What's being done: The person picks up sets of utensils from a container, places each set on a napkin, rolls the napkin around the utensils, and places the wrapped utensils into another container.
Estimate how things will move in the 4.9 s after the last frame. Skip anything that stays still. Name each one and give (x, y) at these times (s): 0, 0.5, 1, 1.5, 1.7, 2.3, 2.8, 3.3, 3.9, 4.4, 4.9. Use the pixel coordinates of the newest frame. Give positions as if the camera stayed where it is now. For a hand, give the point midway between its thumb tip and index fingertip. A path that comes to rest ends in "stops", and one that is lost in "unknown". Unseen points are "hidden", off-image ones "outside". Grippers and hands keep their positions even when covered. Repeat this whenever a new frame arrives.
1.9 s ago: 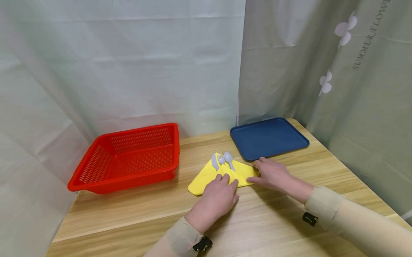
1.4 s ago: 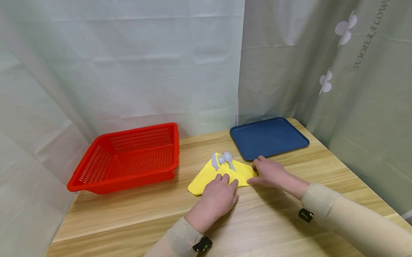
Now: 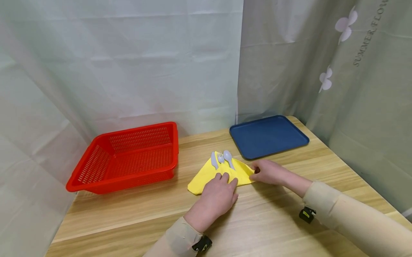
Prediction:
left hand: (229, 189) (229, 189) (229, 189) (229, 189) (229, 190) (229, 189) (228, 190) (226, 189) (219, 182) (216, 187) (217, 186)
right hand: (246, 179) (245, 178) (245, 178) (243, 178) (240, 177) (232, 177) (229, 179) (227, 179) (227, 183) (227, 180) (223, 173)

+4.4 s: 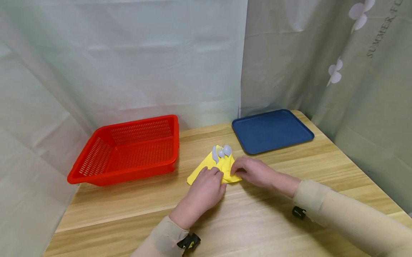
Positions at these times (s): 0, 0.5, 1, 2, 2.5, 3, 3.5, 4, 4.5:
left hand: (216, 183) (217, 182) (221, 177) (222, 184) (220, 189) (219, 187) (221, 188) stops
right hand: (227, 176) (224, 169) (227, 170) (225, 168) (225, 170) (220, 167) stops

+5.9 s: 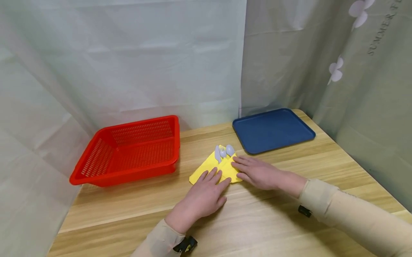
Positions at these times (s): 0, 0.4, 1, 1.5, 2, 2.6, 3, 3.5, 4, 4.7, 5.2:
left hand: (222, 190) (221, 190) (219, 189) (212, 186) (194, 176) (194, 177) (195, 180) (198, 181) (200, 176) (204, 169) (209, 167)
right hand: (228, 171) (229, 169) (228, 185) (228, 185) (227, 184) (226, 185) stops

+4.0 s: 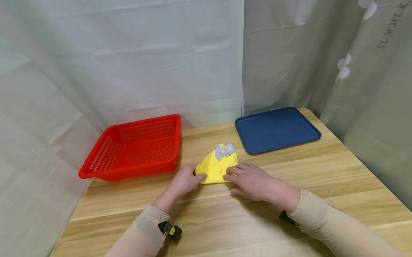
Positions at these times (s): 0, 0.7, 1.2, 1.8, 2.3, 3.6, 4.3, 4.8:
yellow cloth napkin: (217, 168) (218, 166) (221, 166) (217, 167) (218, 168) (225, 164) stops
left hand: (198, 174) (202, 168) (206, 165) (203, 173) (202, 177) (217, 165) (218, 167) (223, 174)
right hand: (221, 186) (221, 185) (221, 185) (222, 185) (221, 185) (222, 184) (230, 184) (230, 186)

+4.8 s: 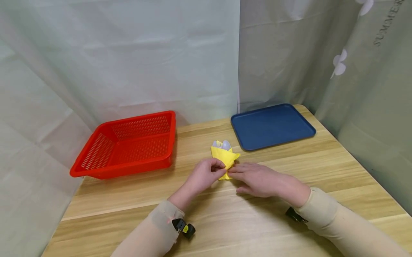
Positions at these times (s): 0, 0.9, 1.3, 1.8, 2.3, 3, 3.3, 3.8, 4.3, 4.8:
left hand: (218, 171) (221, 182) (221, 185) (210, 179) (212, 177) (222, 187) stops
right hand: (226, 183) (227, 172) (227, 173) (227, 172) (227, 173) (233, 176) (238, 167) (232, 172) stops

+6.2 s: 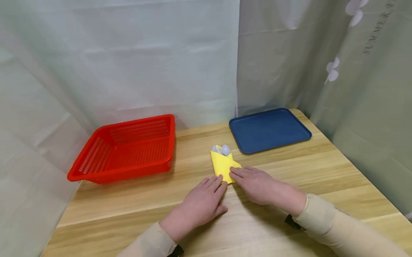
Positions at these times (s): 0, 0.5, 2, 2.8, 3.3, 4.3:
left hand: (220, 196) (218, 189) (212, 173) (214, 172) (216, 172) (217, 168)

